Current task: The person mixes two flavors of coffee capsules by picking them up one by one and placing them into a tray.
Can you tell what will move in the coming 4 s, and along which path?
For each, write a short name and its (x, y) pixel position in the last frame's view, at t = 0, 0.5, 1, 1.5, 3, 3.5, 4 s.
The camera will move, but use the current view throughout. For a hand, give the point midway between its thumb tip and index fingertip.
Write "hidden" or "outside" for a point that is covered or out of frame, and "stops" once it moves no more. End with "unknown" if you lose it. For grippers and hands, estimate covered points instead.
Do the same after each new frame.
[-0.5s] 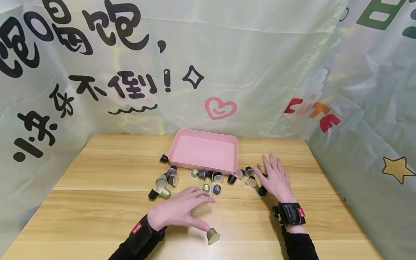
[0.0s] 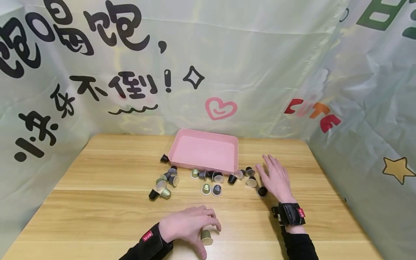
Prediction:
olive green coffee capsule: (206, 237) (205, 234) (206, 224) (199, 187) (190, 160) stops
left hand: (216, 247) (211, 243) (212, 231) (206, 190) (189, 152) (174, 162) (170, 165)
right hand: (265, 161) (265, 160) (264, 161) (261, 161) (257, 163) (254, 166) (247, 170)

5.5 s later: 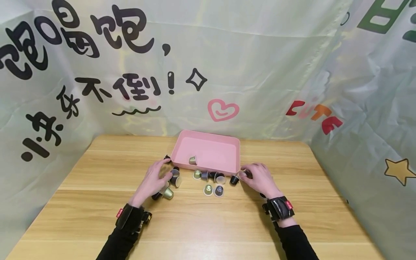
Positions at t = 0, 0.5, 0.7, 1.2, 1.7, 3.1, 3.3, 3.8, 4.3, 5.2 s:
dark purple coffee capsule: (244, 173) (245, 169) (242, 166) (234, 160) (226, 160) (223, 164) stops
left hand: (173, 167) (173, 167) (173, 167) (173, 168) (174, 168) (176, 167) (176, 167) (169, 158) (168, 153) (172, 157)
right hand: (244, 173) (245, 168) (242, 165) (233, 160) (227, 161) (223, 161) (226, 160) (234, 158) stops

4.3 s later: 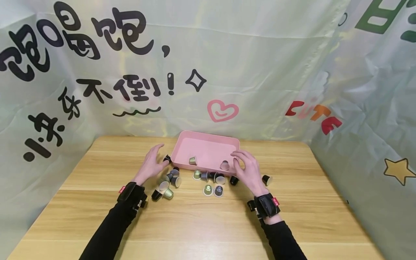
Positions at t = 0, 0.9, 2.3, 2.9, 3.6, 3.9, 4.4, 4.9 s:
black coffee capsule: (167, 159) (167, 159) (164, 152) (177, 146) (182, 153) stops
left hand: (168, 153) (172, 157) (169, 152) (182, 146) (186, 148) (186, 148) (181, 154) (179, 161)
right hand: (236, 158) (236, 159) (236, 161) (237, 162) (237, 163) (239, 164) (243, 166) (249, 172)

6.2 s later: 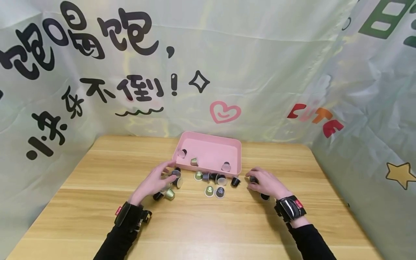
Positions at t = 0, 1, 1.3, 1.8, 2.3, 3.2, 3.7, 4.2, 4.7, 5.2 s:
black coffee capsule: (253, 180) (253, 178) (252, 178) (250, 176) (246, 176) (239, 174) (236, 180) stops
left hand: (178, 169) (180, 171) (180, 171) (181, 172) (181, 172) (183, 173) stops
right hand: (250, 182) (253, 182) (252, 182) (248, 179) (245, 178) (239, 177) (233, 181) stops

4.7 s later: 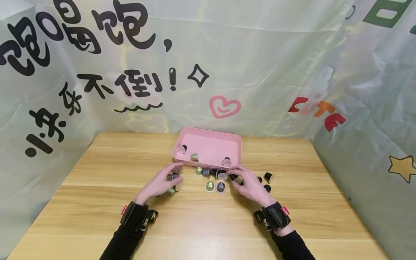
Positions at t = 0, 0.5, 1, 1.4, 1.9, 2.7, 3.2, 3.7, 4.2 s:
black coffee capsule: (234, 177) (235, 177) (237, 175) (237, 175) (234, 176) (229, 161) (220, 162) stops
right hand: (233, 178) (234, 180) (236, 178) (235, 178) (233, 180) (228, 163) (230, 161) (240, 192) (241, 211)

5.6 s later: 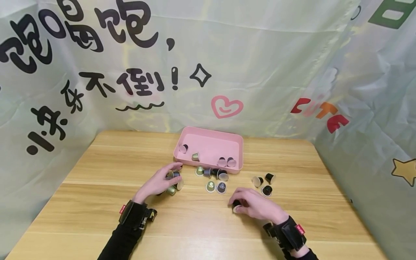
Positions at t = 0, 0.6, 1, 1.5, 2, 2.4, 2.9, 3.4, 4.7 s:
black coffee capsule: (237, 206) (236, 196) (236, 192) (235, 189) (234, 173) (230, 162) (224, 152) (218, 153) (216, 158)
right hand: (236, 210) (235, 199) (235, 196) (234, 190) (232, 172) (230, 162) (226, 152) (220, 153) (224, 159)

